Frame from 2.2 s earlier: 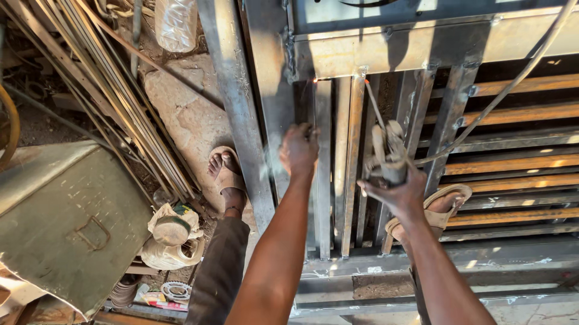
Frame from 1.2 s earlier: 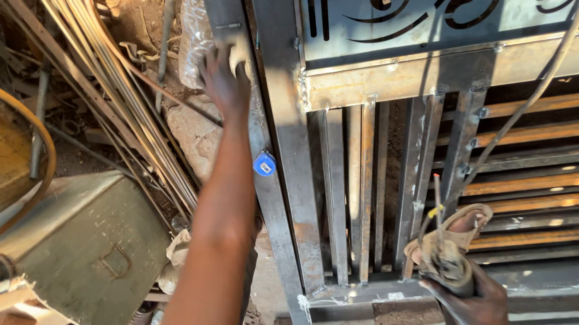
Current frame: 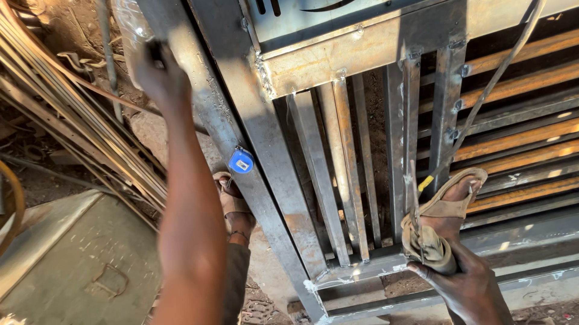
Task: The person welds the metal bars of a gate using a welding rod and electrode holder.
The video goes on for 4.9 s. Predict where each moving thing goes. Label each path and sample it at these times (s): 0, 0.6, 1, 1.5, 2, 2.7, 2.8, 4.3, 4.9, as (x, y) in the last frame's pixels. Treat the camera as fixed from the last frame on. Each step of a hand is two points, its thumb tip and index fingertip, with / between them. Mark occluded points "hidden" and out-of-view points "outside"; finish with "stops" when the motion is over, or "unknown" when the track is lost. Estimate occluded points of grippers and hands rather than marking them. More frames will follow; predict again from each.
electrode holder with welding rod: (429, 246) (383, 204) (361, 158) (356, 147) (353, 141) (343, 133) (341, 134) (348, 132) (342, 130)
short thin metal rod piece: hidden (280, 121) (299, 101) (295, 96) (299, 96) (296, 94) (294, 95) stops
left hand: (161, 44)/(163, 44) (274, 122)/(273, 116) (286, 100)/(283, 96) (289, 97)/(282, 99) (300, 100)/(289, 104) (294, 104)/(288, 103) stops
right hand: (414, 271)/(428, 242) (375, 228)/(384, 198) (335, 195)/(356, 172) (330, 180)/(353, 158) (327, 176)/(353, 148) (318, 165)/(344, 142) (317, 166)/(345, 140) (322, 163)/(342, 142) (317, 165)/(351, 138)

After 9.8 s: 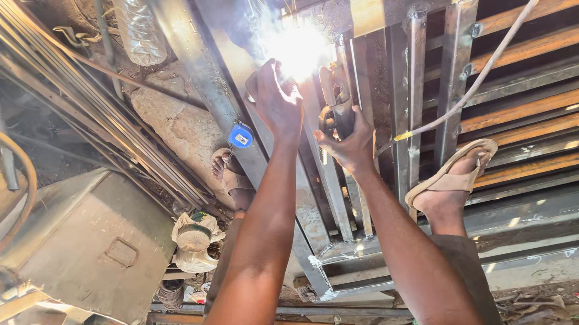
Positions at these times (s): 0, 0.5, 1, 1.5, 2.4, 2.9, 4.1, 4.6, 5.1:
electrode holder with welding rod: (338, 101) (347, 101) (341, 126) (298, 144) (328, 106) (328, 104) (325, 108) (345, 106) (327, 110)
left hand: (287, 83)/(275, 61) (278, 79)/(267, 63) (282, 149)/(281, 135) (322, 214)/(293, 177) (343, 192)/(319, 156) (344, 200)/(319, 167) (342, 204)/(320, 166) (342, 196)/(319, 159) (349, 202)/(322, 161)
right hand: (314, 136)/(337, 115) (320, 137)/(343, 118) (325, 155)/(354, 132) (299, 170)/(312, 144) (318, 128)/(330, 120) (319, 127)/(331, 119) (316, 128)/(333, 115) (336, 129)/(336, 123) (321, 132)/(335, 125)

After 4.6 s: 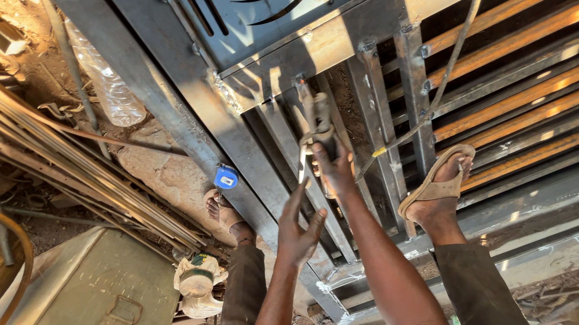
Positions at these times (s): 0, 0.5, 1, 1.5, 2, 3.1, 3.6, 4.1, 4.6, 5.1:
electrode holder with welding rod: (319, 125) (304, 131) (330, 125) (334, 122) (306, 133) (308, 129) stops
right hand: (315, 148)/(315, 141) (302, 152)/(315, 143) (328, 143)/(324, 138) (334, 139)/(327, 137) (305, 155)/(321, 139) (311, 147)/(319, 135) (321, 139)/(318, 136) (313, 144)/(326, 129) (330, 139)/(325, 134) (330, 145)/(331, 131)

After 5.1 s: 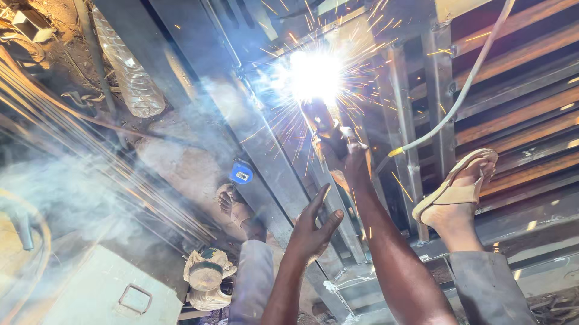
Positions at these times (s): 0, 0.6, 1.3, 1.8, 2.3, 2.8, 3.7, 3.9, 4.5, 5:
electrode holder with welding rod: (323, 126) (311, 139) (298, 142) (299, 138) (301, 140) (298, 136) (301, 137) (302, 134) (305, 135) (311, 137)
left hand: (345, 213)/(326, 186) (339, 211)/(311, 181) (341, 216)/(310, 181) (343, 218)/(311, 182) stops
right hand: (345, 147)/(347, 133) (316, 164)/(327, 142) (299, 163)/(313, 140) (299, 157)/(312, 137) (300, 155)/(316, 137) (305, 160)/(314, 135) (304, 156)/(316, 137) (302, 154)/(316, 135) (306, 156)/(319, 141) (313, 154)/(326, 135)

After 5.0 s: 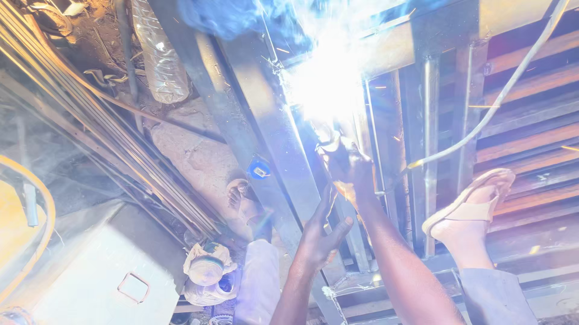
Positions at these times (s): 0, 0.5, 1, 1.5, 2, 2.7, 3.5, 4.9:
electrode holder with welding rod: (327, 140) (324, 135) (317, 138) (318, 136) (341, 137) (317, 134) (330, 161) (322, 130)
left hand: (354, 220)/(328, 184) (355, 220)/(328, 184) (352, 218)/(325, 184) (352, 218)/(326, 185) (341, 209)/(321, 184) (348, 210)/(319, 180) (347, 212)/(324, 181) (320, 157)/(317, 148)
right hand: (328, 156)/(342, 139) (324, 154)/(340, 136) (322, 160)/(334, 139) (318, 154)/(332, 137) (346, 145)/(340, 143) (320, 160)/(338, 148) (321, 161)/(335, 144) (331, 147)/(342, 142)

